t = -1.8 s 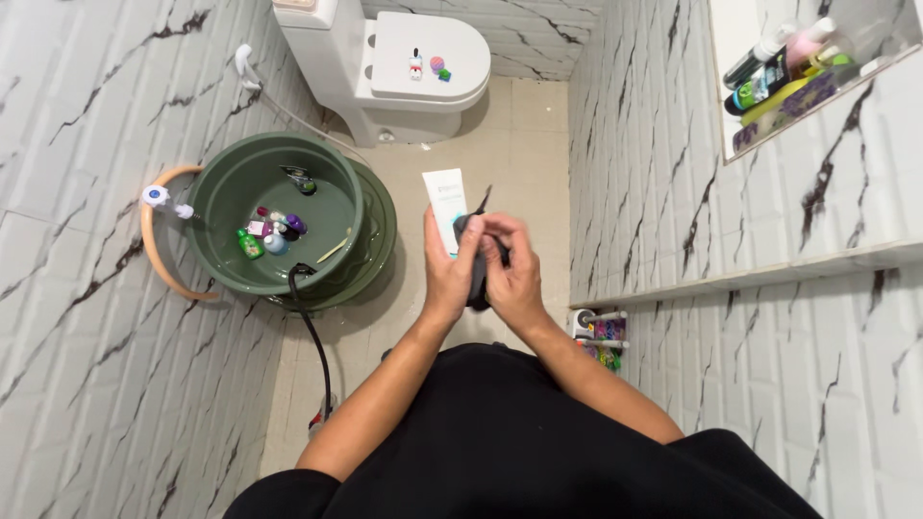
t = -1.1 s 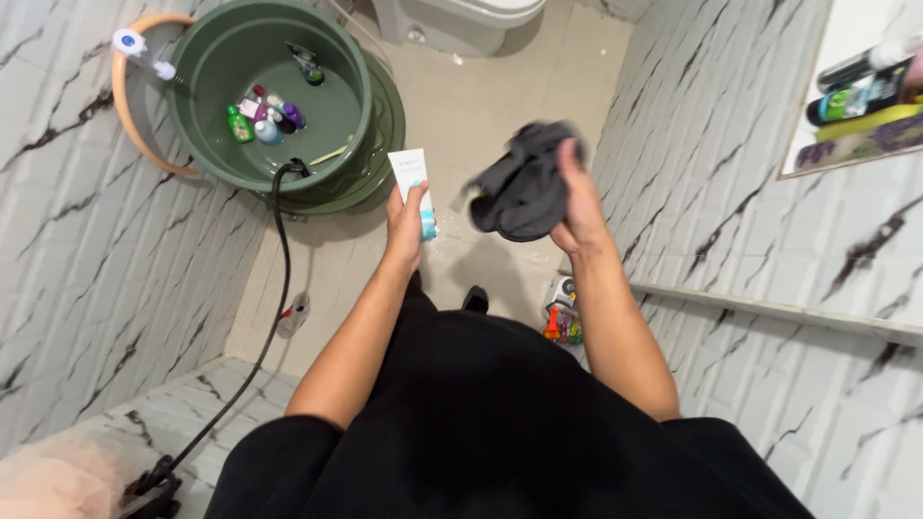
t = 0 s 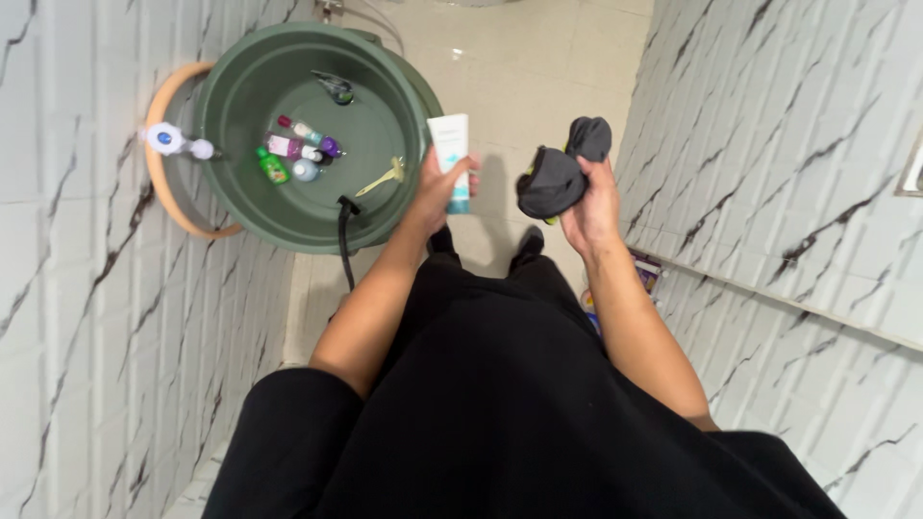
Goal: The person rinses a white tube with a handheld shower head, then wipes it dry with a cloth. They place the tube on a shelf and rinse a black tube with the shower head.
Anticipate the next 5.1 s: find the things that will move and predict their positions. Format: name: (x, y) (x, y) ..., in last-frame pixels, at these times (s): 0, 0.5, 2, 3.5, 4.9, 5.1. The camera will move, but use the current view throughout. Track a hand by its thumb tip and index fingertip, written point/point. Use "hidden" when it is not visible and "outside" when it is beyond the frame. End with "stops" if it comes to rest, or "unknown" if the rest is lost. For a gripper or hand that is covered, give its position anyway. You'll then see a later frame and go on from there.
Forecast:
white tube with teal cap: (453, 161) (516, 140) outside (555, 26) outside outside
gray and yellow cloth: (560, 173) (564, 141) (619, 1) (586, 27) outside outside
left hand: (471, 160)/(462, 146) (540, 148)/(536, 115) outside (586, 8)/outside outside outside
right hand: (585, 160)/(583, 130) (545, 144)/(554, 125) (600, 9)/outside outside outside/(568, 5) outside/(580, 6)

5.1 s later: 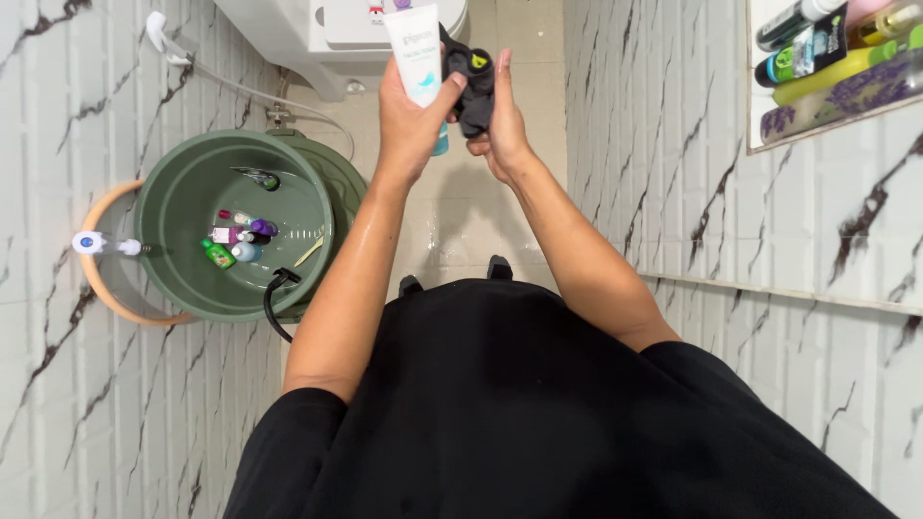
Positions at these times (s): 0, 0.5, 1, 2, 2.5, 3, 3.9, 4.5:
white tube with teal cap: (421, 72) (408, 97) (380, 112) (453, 112) (555, 146) (490, 182) (523, 153) (508, 163)
gray and yellow cloth: (470, 87) (458, 111) (457, 140) (477, 127) (582, 137) (514, 163) (548, 170) (551, 129)
left hand: (461, 76)/(441, 48) (445, 99)/(432, 66) (411, 119)/(399, 80) (432, 146)/(449, 87) (503, 187)/(518, 179) (455, 158)/(479, 144) (501, 190)/(510, 156) (509, 196)/(506, 149)
right hand: (511, 56)/(460, 95) (495, 94)/(492, 54) (501, 115)/(502, 120) (459, 123)/(496, 70) (630, 73)/(595, 89) (516, 128)/(517, 115) (571, 146)/(584, 93) (553, 137)/(553, 83)

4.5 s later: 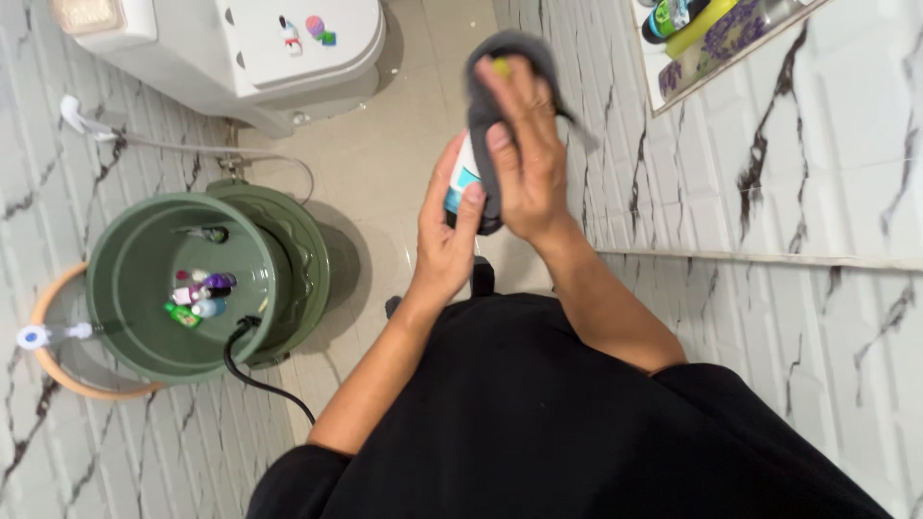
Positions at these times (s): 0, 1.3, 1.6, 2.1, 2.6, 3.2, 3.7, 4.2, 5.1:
white tube with teal cap: (466, 161) (468, 36) (445, 44) (442, 183) (506, 141) (480, 133) (465, 147) (434, 98) (427, 94)
gray and yellow cloth: (498, 121) (467, 90) (435, 108) (453, 113) (521, 146) (528, 145) (491, 107) (423, 168) (434, 159)
left hand: (472, 194)/(462, 148) (460, 174)/(454, 128) (439, 181)/(430, 129) (457, 214)/(436, 151) (493, 210)/(463, 188) (492, 169)/(451, 130) (433, 162)/(483, 168) (392, 167)/(445, 166) (359, 170)/(435, 130)
right hand: (502, 129)/(491, 74) (467, 144)/(423, 118) (443, 165)/(399, 126) (460, 146)/(438, 78) (565, 75)/(528, 72) (535, 116)/(516, 120) (490, 119)/(488, 49) (421, 211)/(393, 170) (432, 183)/(410, 135)

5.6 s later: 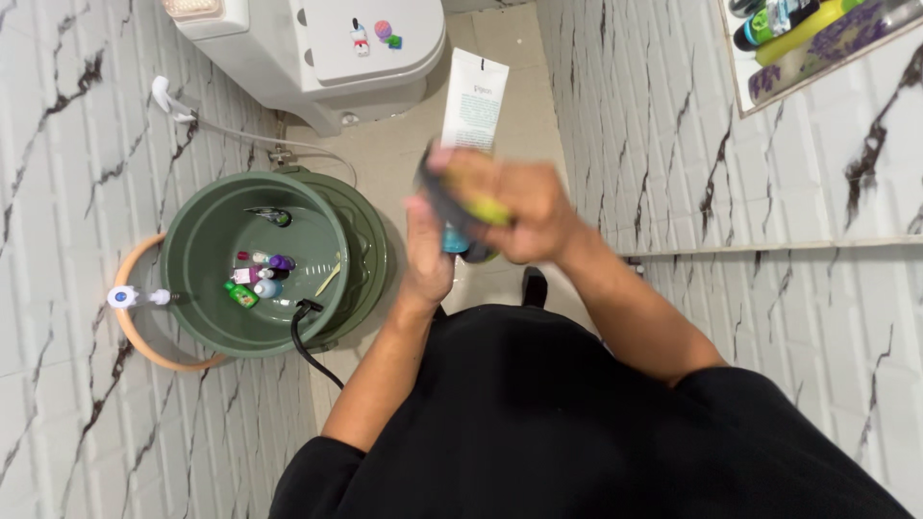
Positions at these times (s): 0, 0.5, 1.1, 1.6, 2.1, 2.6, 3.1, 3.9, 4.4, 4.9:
white tube with teal cap: (469, 133) (468, 162) (469, 101) (459, 113) (488, 115) (462, 138) (437, 76) (459, 191) (391, 137) (388, 136)
gray and yellow cloth: (461, 202) (502, 151) (461, 167) (483, 140) (519, 163) (492, 136) (445, 121) (443, 122) (417, 144) (422, 161)
left hand: (411, 204)/(455, 161) (445, 198)/(481, 157) (438, 172)/(467, 137) (448, 163)/(454, 107) (465, 166)/(454, 108) (452, 154)/(463, 108) (399, 168)/(446, 114) (429, 173)/(452, 118) (380, 160)/(400, 101) (376, 157)/(381, 102)
right hand: (448, 217)/(439, 178) (490, 146)/(497, 71) (461, 185)/(452, 122) (472, 175)/(493, 86) (512, 133)/(487, 126) (487, 159)/(469, 127) (444, 175)/(423, 106) (458, 146)/(457, 68) (436, 176)/(431, 86) (434, 195)/(428, 123)

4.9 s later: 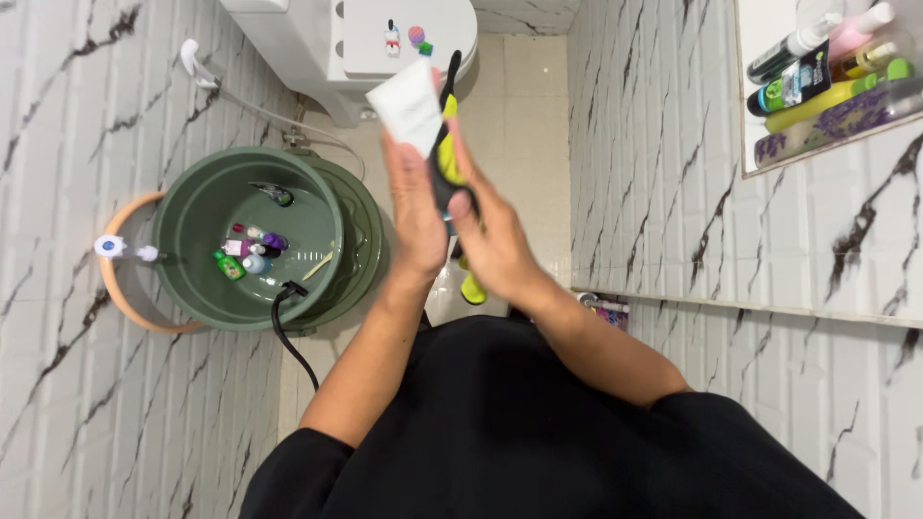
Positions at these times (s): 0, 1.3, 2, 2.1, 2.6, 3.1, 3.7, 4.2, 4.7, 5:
white tube with teal cap: (418, 133) (446, 114) (438, 139) (427, 136) (464, 135) (452, 89) (470, 136) (488, 139) (458, 131) (449, 139)
gray and yellow cloth: (450, 161) (451, 162) (468, 176) (459, 197) (498, 171) (501, 122) (522, 209) (519, 200) (512, 188) (506, 223)
left hand: (404, 151)/(415, 99) (405, 162)/(453, 108) (415, 141)/(416, 91) (396, 131)/(397, 78) (436, 138)/(432, 72) (464, 132)/(458, 68) (498, 133)/(448, 84) (471, 113)/(509, 83) (431, 126)/(472, 110) (421, 128)/(441, 115)
right hand: (458, 196)/(460, 125) (457, 206)/(447, 146) (475, 207)/(471, 142) (464, 227)/(452, 169) (486, 178)/(489, 112) (490, 144)/(486, 80) (502, 202)/(503, 167) (507, 221)/(503, 190) (512, 215)/(508, 175) (487, 206)/(504, 202)

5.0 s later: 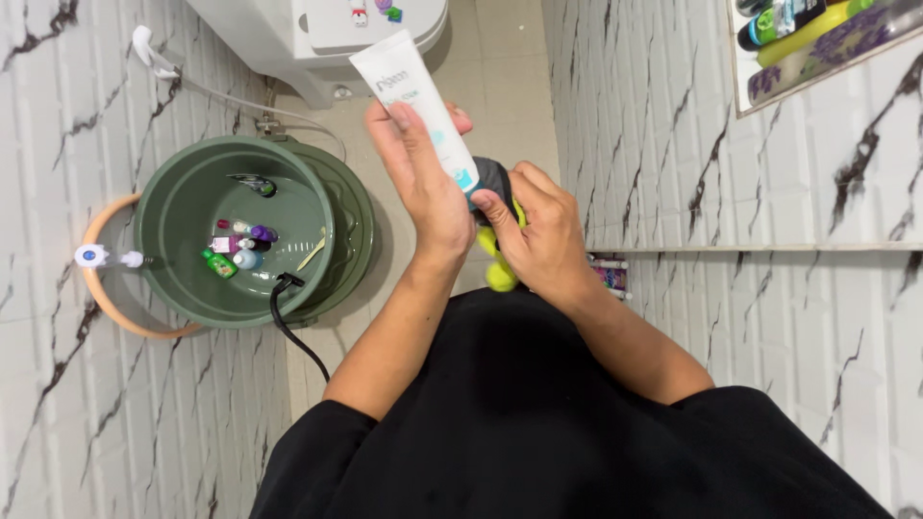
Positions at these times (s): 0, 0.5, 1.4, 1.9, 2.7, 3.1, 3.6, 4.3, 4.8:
white tube with teal cap: (427, 121) (438, 118) (504, 155) (525, 139) (509, 139) (410, 129) (384, 136) (347, 145) (382, 170)
gray and yellow cloth: (495, 208) (518, 199) (538, 136) (559, 130) (551, 138) (439, 164) (440, 154) (400, 197) (424, 216)
left hand: (394, 111)/(417, 94) (404, 109)/(420, 77) (521, 166)/(488, 82) (540, 173)/(510, 82) (524, 161)/(485, 79) (394, 142)/(394, 80) (424, 164)/(441, 116) (307, 152)/(346, 91) (335, 162)/(393, 128)
right hand: (473, 191)/(492, 184) (498, 175)/(509, 166) (509, 96)/(523, 96) (566, 43)/(555, 80) (583, 69)/(552, 96) (442, 164)/(428, 107) (438, 172)/(420, 101) (402, 248)/(387, 183) (429, 240)/(410, 216)

